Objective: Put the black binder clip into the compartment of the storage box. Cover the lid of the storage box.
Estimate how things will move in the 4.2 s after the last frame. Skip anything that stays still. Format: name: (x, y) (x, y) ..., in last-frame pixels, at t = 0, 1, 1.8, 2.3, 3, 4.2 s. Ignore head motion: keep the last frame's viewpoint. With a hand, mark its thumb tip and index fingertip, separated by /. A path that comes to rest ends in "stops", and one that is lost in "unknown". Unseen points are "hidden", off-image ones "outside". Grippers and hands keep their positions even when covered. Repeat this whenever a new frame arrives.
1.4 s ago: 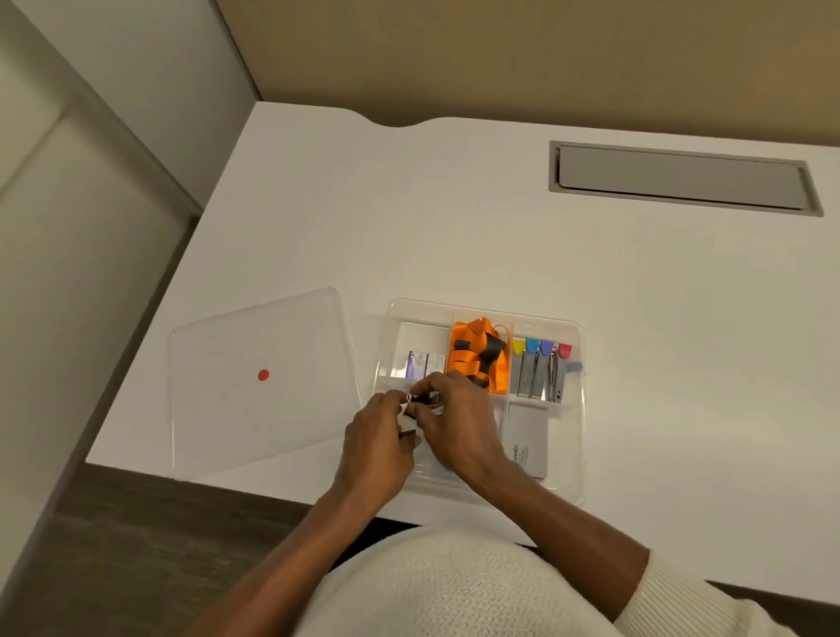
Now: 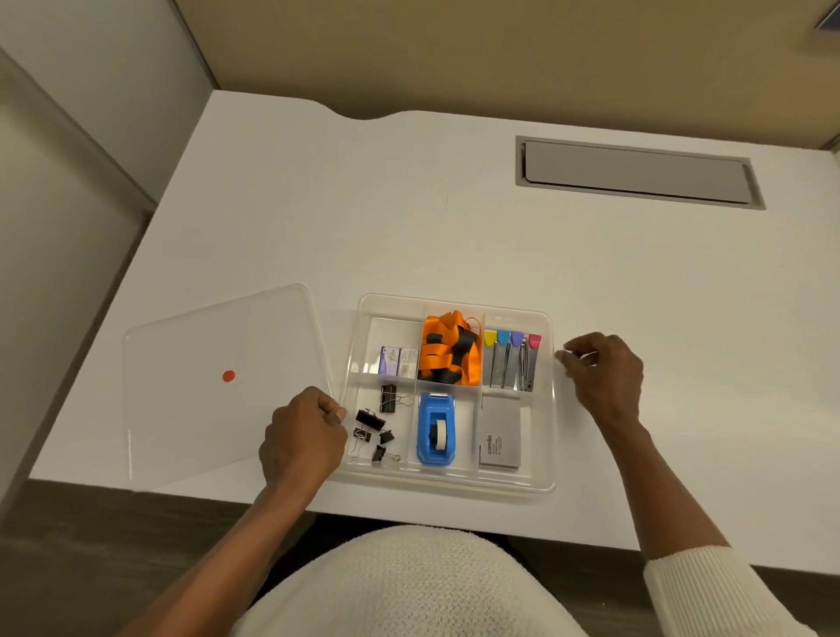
clear plastic lid with red dot: (228, 377) (228, 377) (225, 376) (180, 353) (431, 370) (449, 385)
left hand: (330, 415)/(337, 414) (325, 404)/(309, 417) (183, 390)/(103, 391) (126, 347)/(78, 370) (356, 360)/(318, 341) (419, 397)/(373, 325)
right hand: (562, 356)/(566, 354) (377, 415)/(365, 404) (249, 410)/(291, 353) (209, 380)/(254, 322) (467, 405)/(521, 358) (474, 398)/(524, 340)

